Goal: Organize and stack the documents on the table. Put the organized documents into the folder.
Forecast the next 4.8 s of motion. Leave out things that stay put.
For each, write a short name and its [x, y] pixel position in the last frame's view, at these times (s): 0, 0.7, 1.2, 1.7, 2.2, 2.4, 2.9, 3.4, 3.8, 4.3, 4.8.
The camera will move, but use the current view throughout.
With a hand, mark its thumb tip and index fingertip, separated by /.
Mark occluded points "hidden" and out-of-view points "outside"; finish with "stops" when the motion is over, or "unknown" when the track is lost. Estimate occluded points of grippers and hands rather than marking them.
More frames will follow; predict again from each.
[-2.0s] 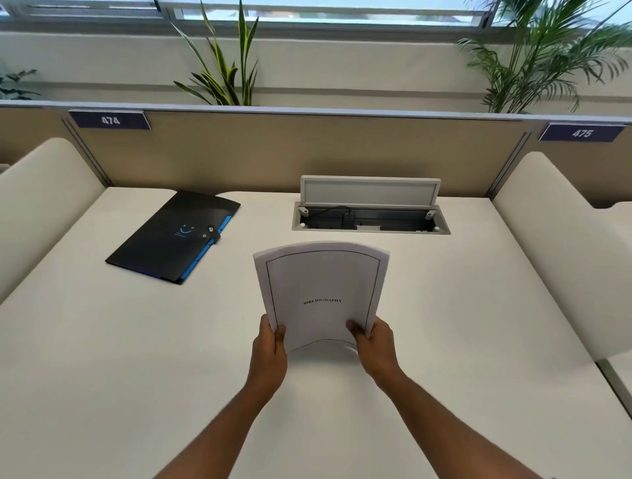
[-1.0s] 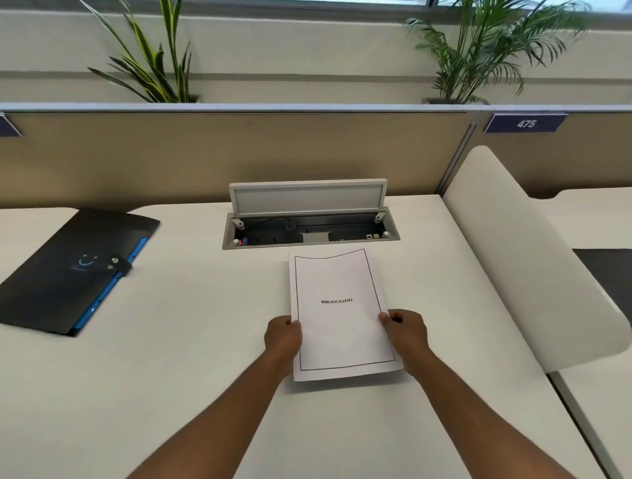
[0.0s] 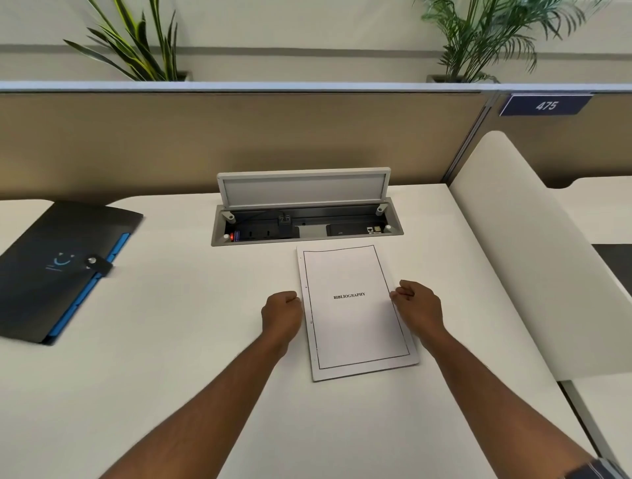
black folder with blue dividers: [54, 270] [54, 270] [54, 270] [54, 270] [54, 270] [54, 270] [54, 270] [59, 290] [92, 343] [154, 390] [187, 418]
left hand: [294, 307]/[297, 304] [302, 308]/[305, 307] [263, 333]/[264, 320] [152, 375]/[158, 362] [14, 353]/[25, 346] outside [3, 283]/outside [4, 285]/[3, 307] [44, 342]/[35, 351] [119, 394]/[76, 392] [159, 422]/[106, 440]
right hand: [394, 295]/[399, 291] [392, 298]/[399, 295] [372, 318]/[382, 303] [265, 349]/[271, 333] [135, 334]/[148, 322] [108, 311]/[128, 301] [79, 273]/[108, 246] [131, 273]/[116, 267] [159, 332]/[167, 321] [229, 373]/[234, 360] [252, 389]/[252, 377]

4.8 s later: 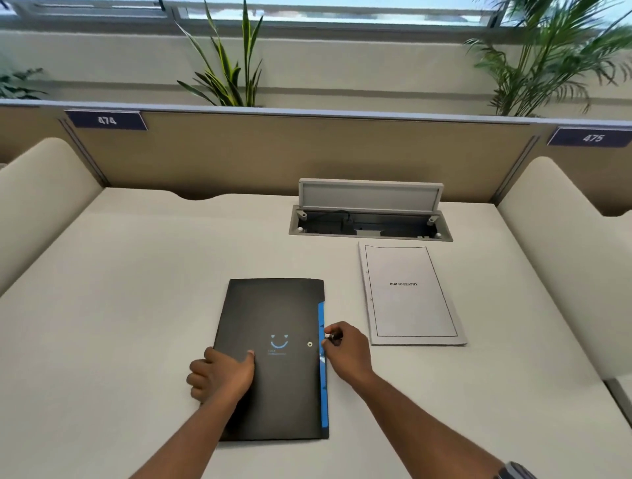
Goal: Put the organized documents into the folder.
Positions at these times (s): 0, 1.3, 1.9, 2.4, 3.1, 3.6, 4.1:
stack of white documents: [406, 291] [407, 293] [401, 281] [403, 268] [402, 280] [396, 280] [396, 301]
left hand: [252, 353]/[213, 360] [373, 321]/[370, 299] [360, 275]/[345, 268] [361, 267]/[360, 261] [361, 275]/[360, 268] [358, 275]/[363, 276] [322, 356]/[320, 333]
right hand: [324, 341]/[324, 331] [428, 291]/[446, 295] [434, 288]/[430, 280] [421, 280]/[434, 267] [413, 292]/[425, 283] [416, 294]/[421, 285] [417, 317]/[417, 303]

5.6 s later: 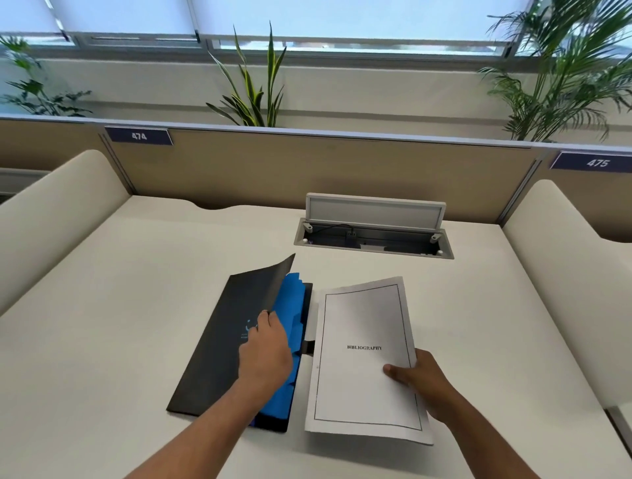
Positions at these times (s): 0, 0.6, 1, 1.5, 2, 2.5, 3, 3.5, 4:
stack of white documents: [365, 356] [341, 338] [332, 334] [304, 338] [307, 338] [306, 345] [315, 349] [316, 354] [328, 365]
black folder with blue dividers: [243, 341] [235, 335] [238, 338] [249, 346] [279, 354] [277, 358] [282, 362] [280, 363] [288, 358]
left hand: [285, 347]/[270, 313] [254, 336]/[258, 299] [260, 341]/[269, 307] [272, 336]/[278, 308] [290, 339]/[294, 309] [287, 343]/[292, 313] [300, 353]/[304, 323] [305, 354]/[309, 326] [316, 368]/[334, 332]
right hand: [385, 372]/[385, 359] [362, 355]/[360, 339] [351, 340]/[353, 327] [316, 344]/[322, 333] [294, 345]/[299, 341] [299, 344]/[310, 336] [313, 348]/[321, 341] [315, 356]/[320, 357] [361, 355]/[363, 353]

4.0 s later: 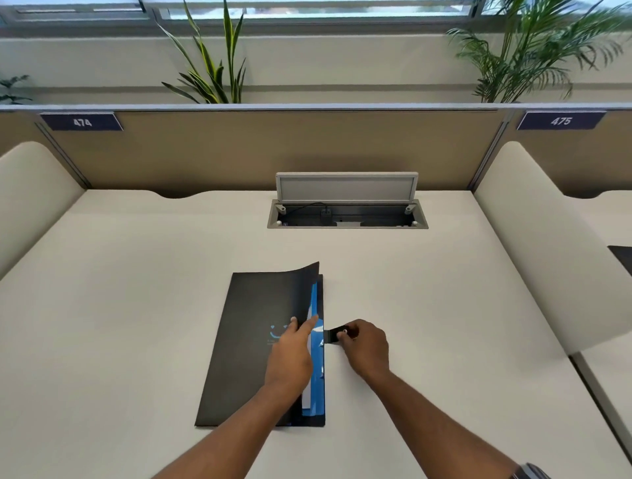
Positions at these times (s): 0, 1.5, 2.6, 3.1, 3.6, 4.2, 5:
black folder with blue dividers: [268, 344] [270, 338] [260, 334] [216, 293] [208, 240] [221, 233] [223, 228]
left hand: [297, 350]/[313, 312] [298, 360]/[304, 330] [221, 322]/[206, 312] [181, 281]/[175, 273] [179, 229]/[171, 225] [196, 247]/[191, 229] [198, 240]/[194, 222]
right hand: [342, 332]/[344, 329] [318, 357]/[312, 340] [312, 322]/[326, 313] [259, 282]/[280, 277] [241, 229]/[261, 226] [243, 234]/[261, 224] [240, 235]/[263, 222]

